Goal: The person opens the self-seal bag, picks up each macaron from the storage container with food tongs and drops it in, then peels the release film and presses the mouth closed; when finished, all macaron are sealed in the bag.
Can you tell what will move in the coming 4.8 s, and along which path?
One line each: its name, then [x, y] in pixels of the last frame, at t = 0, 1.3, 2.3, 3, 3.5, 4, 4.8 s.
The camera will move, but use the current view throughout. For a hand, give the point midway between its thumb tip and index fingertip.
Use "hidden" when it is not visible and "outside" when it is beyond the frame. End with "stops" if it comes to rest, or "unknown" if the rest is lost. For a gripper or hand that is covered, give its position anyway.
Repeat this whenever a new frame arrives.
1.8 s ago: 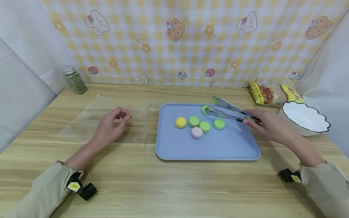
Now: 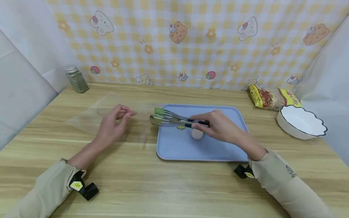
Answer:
metal food tongs: [179, 121] [158, 120] [161, 115] [152, 120] [149, 122] [165, 117] [253, 120]
green macaron: [158, 116] [138, 119] [141, 114] [133, 119] [128, 123] stops
left hand: [128, 115] [127, 111] [130, 110] [128, 108] [125, 107] [124, 107] [125, 109]
right hand: [189, 124] [166, 122] [170, 117] [156, 120] [155, 123] [179, 119] [270, 125]

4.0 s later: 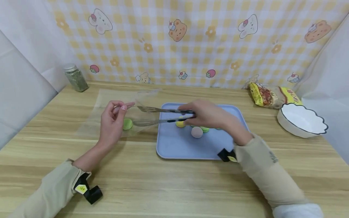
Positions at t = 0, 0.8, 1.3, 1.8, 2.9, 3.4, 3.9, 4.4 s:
metal food tongs: [165, 116] [253, 118] [256, 122] [254, 125] [259, 122] [256, 124] [250, 124] [253, 120]
right hand: [179, 118] [270, 124] [273, 126] [271, 129] [277, 126] [274, 128] [266, 129] [268, 126]

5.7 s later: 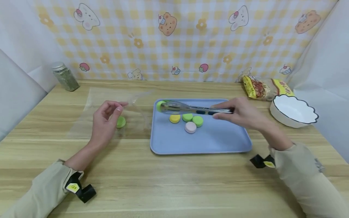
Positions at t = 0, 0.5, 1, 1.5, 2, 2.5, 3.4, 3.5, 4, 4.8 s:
metal food tongs: [196, 110] [159, 111] [145, 109] [143, 110] [188, 110] [227, 109] [233, 118] [233, 119] [232, 119] [230, 108]
green macaron: [161, 106] [130, 108] [125, 108] [120, 109] stops
green macaron: [197, 121] [197, 121] [197, 121] [197, 121] [197, 121] [197, 121] [197, 121] [197, 121] [197, 120] [187, 108]
right hand: [212, 113] [171, 116] [153, 115] [153, 115] [204, 116] [243, 115] [248, 120] [248, 121] [247, 121] [245, 111]

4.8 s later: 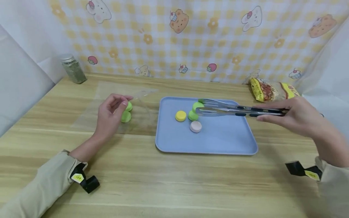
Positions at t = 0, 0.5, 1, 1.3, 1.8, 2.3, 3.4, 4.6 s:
metal food tongs: [239, 110] [183, 101] [162, 107] [156, 113] [152, 113] [155, 109] [151, 108] [204, 106]
clear self-seal plastic bag: [117, 108] [118, 108] [119, 107] [120, 107] [117, 103] [121, 102] [122, 103] [124, 103]
green macaron: [198, 108] [153, 103] [131, 111] [127, 120] [127, 116] [128, 112] [125, 114] hidden
right hand: [256, 114] [197, 102] [174, 108] [167, 113] [161, 113] [167, 109] [160, 109] [218, 108]

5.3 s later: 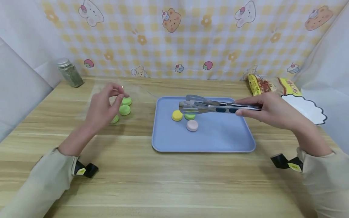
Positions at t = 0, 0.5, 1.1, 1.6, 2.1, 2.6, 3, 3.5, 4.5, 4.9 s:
metal food tongs: [218, 107] [226, 106] [228, 110] [219, 112] [224, 105] [211, 100] [187, 95] [172, 96] [155, 95] [154, 96]
green macaron: [190, 115] [190, 115] [190, 115] [191, 112] [195, 102] [182, 97] [161, 93] [149, 96] [137, 93] [137, 94]
left hand: [121, 93] [130, 89] [129, 86] [126, 84] [124, 83] [123, 82] [123, 81] [123, 81] [127, 86] [128, 87]
right hand: [236, 111] [243, 110] [244, 112] [234, 114] [239, 109] [227, 103] [202, 96] [183, 97] [163, 96] [162, 97]

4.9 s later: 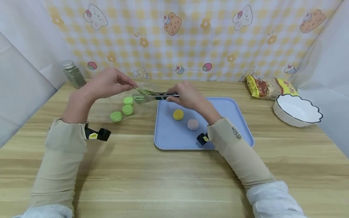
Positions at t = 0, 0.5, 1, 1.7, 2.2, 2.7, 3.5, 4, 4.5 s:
metal food tongs: [156, 96] [166, 94] [222, 96] [230, 108] [229, 108] [214, 104] [202, 106] [201, 100] [184, 100]
yellow macaron: [178, 114] [178, 114] [178, 114] [178, 114] [178, 114] [178, 114] [179, 112] [176, 102] [163, 104]
right hand: [164, 96] [174, 95] [236, 99] [244, 109] [243, 109] [226, 104] [213, 107] [212, 100] [195, 99]

